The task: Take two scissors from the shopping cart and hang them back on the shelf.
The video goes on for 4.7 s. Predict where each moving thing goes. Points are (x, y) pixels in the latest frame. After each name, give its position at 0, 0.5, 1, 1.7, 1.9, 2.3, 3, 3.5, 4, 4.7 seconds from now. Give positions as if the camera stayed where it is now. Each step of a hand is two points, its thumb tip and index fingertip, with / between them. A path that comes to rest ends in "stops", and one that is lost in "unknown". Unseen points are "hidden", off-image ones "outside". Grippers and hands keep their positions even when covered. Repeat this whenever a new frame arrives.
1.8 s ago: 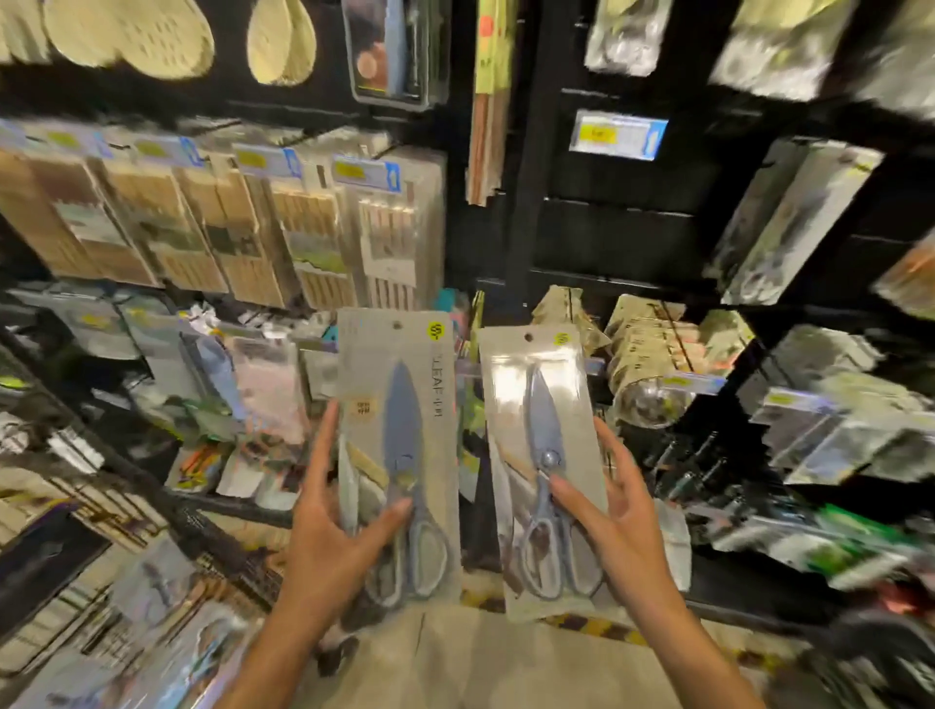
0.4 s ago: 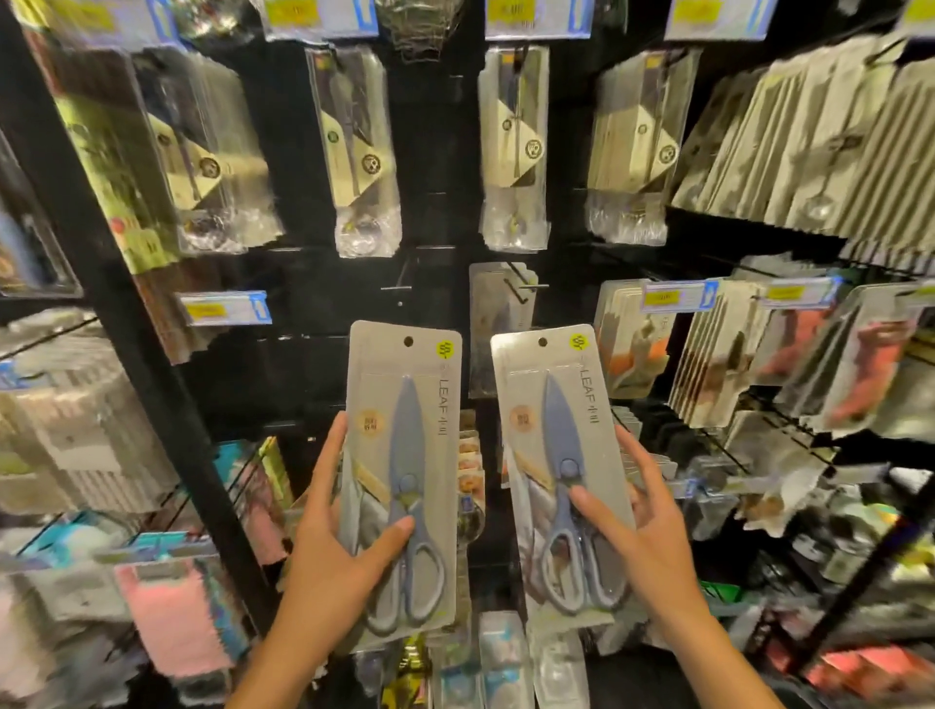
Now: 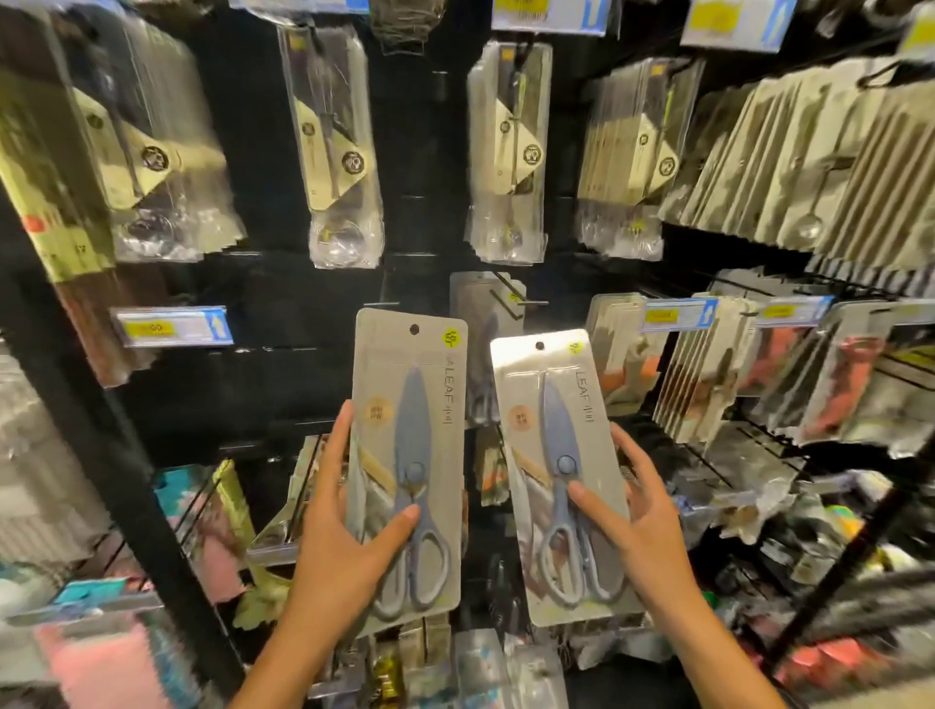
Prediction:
packaged blue kitchen scissors: (409, 465) (434, 427) (444, 430) (427, 392) (426, 394) (430, 401) (488, 430) (532, 425) (531, 418) (514, 385)
packaged blue kitchen scissors: (562, 471) (547, 424) (538, 420) (505, 370) (491, 368) (511, 294) stops
left hand: (424, 510)/(352, 406) (449, 471)/(382, 376) (456, 472)/(393, 380) (440, 430)/(373, 345) (439, 432)/(371, 349) (443, 436)/(376, 352) (490, 479)/(434, 388) (530, 468)/(485, 379) (533, 460)/(482, 373) (514, 414)/(472, 353)
right hand: (576, 490)/(607, 427) (558, 443)/(585, 387) (547, 440)/(575, 384) (512, 393)/(545, 349) (522, 405)/(517, 370) (515, 419)/(512, 392) (531, 439)/(529, 390) (574, 434)/(574, 389) (573, 425)/(571, 383) (529, 410)/(545, 360)

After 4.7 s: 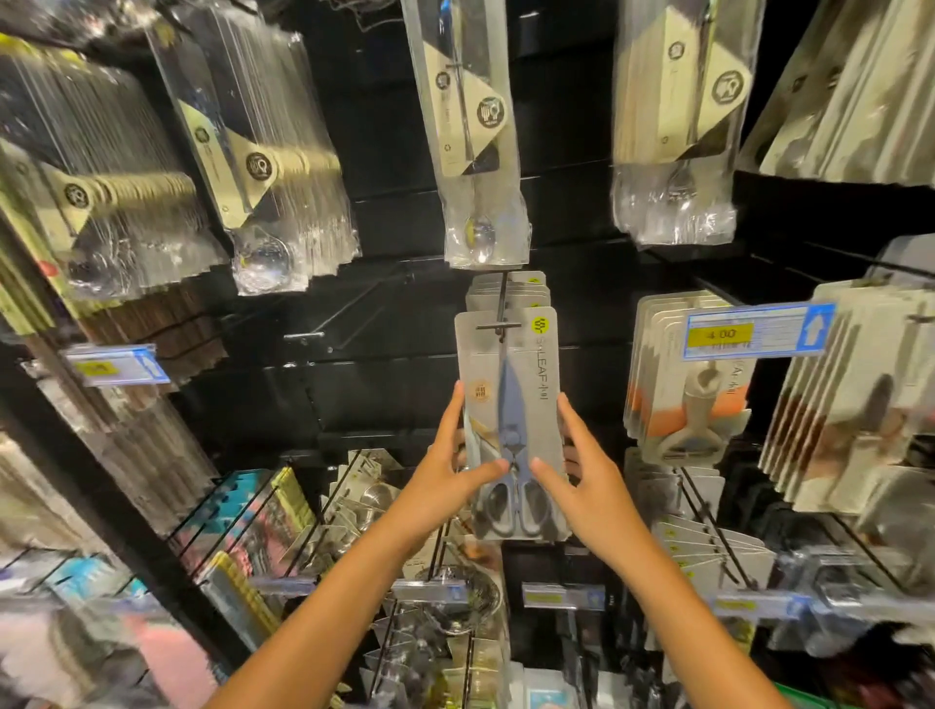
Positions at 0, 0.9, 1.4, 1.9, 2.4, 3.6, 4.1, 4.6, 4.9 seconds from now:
packaged blue kitchen scissors: (511, 424) (505, 384) stops
left hand: (509, 463)/(463, 380) (375, 592)/(373, 519) outside outside outside outside outside outside outside
right hand: (531, 458)/(560, 389) (437, 573)/(439, 516) outside outside outside outside outside outside outside

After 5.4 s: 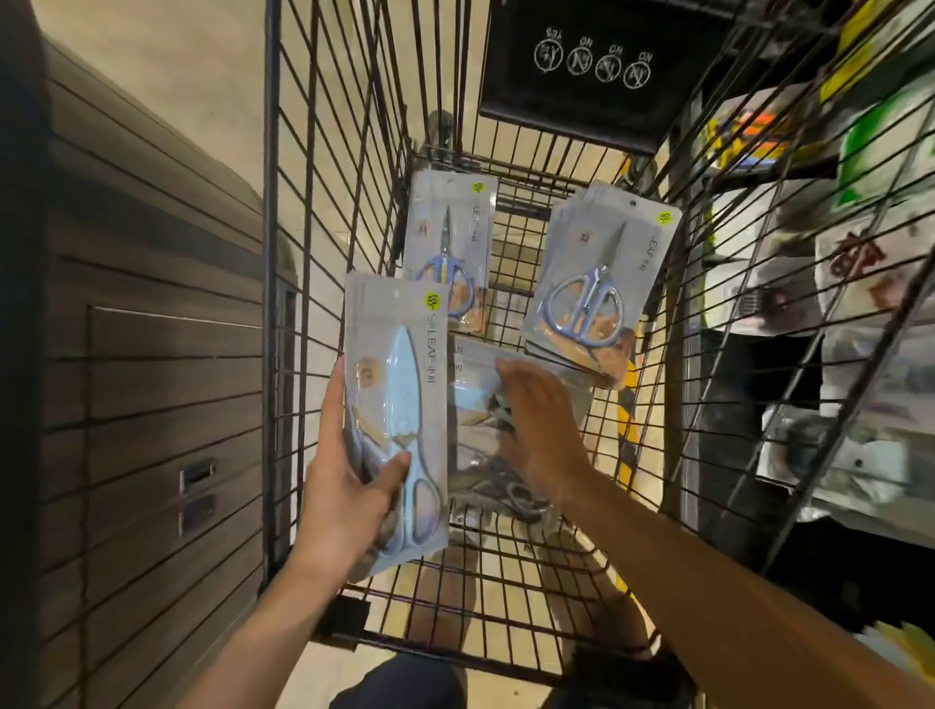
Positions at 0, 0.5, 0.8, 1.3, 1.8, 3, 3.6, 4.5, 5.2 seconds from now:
packaged mint-green kitchen scissors: (489, 395) (499, 393) (601, 449) hidden hidden hidden hidden hidden hidden
left hand: (409, 457)/(350, 360) (407, 470)/(344, 359) (412, 506)/(295, 305) unknown
right hand: (496, 442)/(500, 363) (522, 432)/(501, 361) (617, 494)/(671, 369) unknown

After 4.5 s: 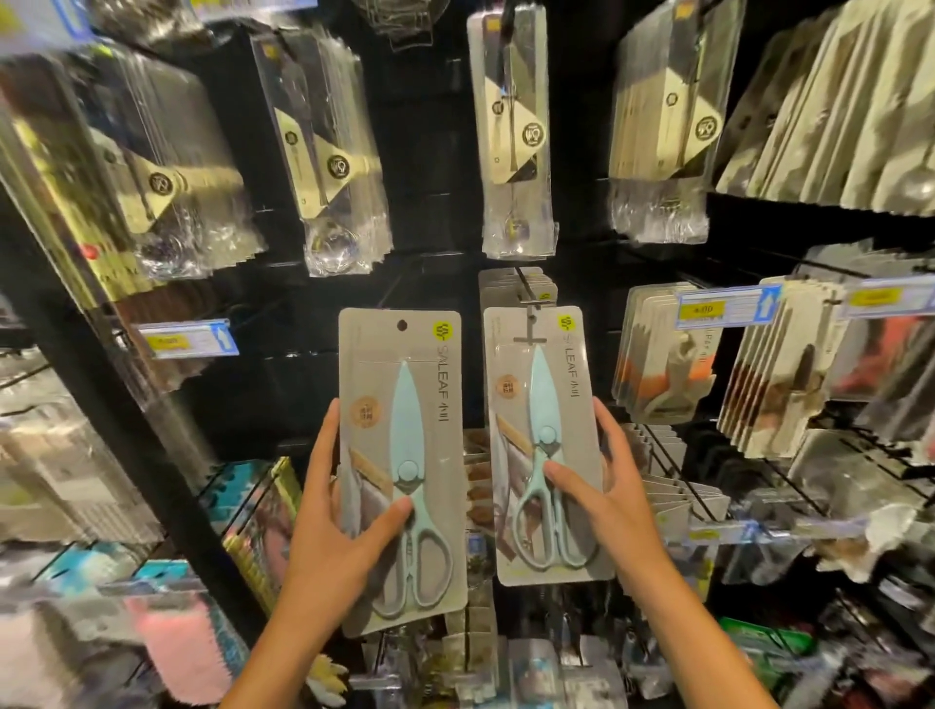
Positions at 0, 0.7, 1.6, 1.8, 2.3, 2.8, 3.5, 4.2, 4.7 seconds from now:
packaged mint-green kitchen scissors: (403, 465) (409, 471) (421, 418) (439, 424) (501, 455) (532, 438) (524, 397) (521, 371) (521, 371)
packaged mint-green kitchen scissors: (545, 441) (530, 397) (530, 332) (530, 332) (530, 332) (530, 332) hidden hidden hidden
left hand: (413, 500)/(340, 402) (416, 500)/(343, 408) (433, 448)/(361, 361) (450, 455)/(378, 366) (510, 498)/(446, 393) (538, 470)/(480, 368) (516, 425)/(480, 348) (460, 503)/(446, 443) outside/(238, 696)
right hand: (548, 466)/(589, 398) (534, 431)/(578, 375) (504, 411)/(509, 366) (486, 418)/(494, 350) (544, 453)/(552, 387) (577, 432)/(591, 366) (532, 410)/(569, 338) (525, 511)/(521, 463) (330, 697)/(307, 640)

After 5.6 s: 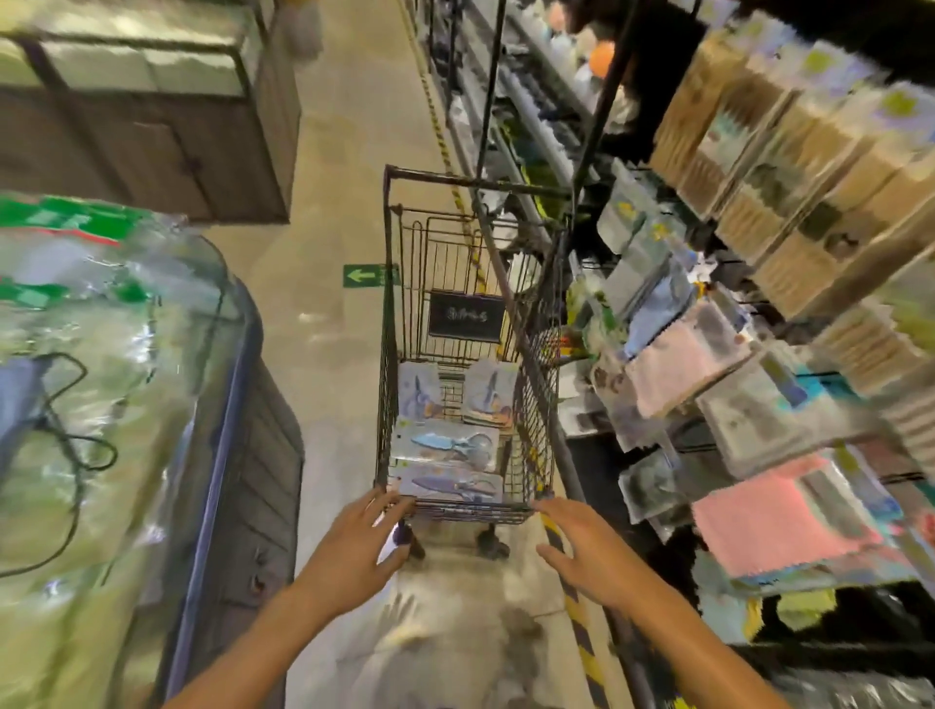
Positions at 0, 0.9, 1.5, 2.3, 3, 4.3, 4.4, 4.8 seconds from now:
packaged blue kitchen scissors: (446, 485) (446, 485) (446, 485) (436, 484) (449, 427) (416, 434) (416, 433) (422, 416)
packaged mint-green kitchen scissors: (446, 444) (446, 444) (446, 444) (446, 444) (446, 444) (455, 450) (456, 453) (464, 431)
left hand: (408, 548)/(407, 509) (467, 455)/(451, 454) (442, 494)/(433, 486) (436, 490)/(430, 478) (458, 429)/(423, 405) (424, 444)/(397, 407) (424, 444)/(398, 407) (430, 426)/(403, 387)
right hand: (538, 542)/(530, 499) (518, 438)/(514, 438) (470, 489)/(467, 467) (467, 489)/(467, 476) (462, 443)/(467, 415) (461, 467)/(460, 425) (462, 468)/(462, 426) (472, 441)/(477, 407)

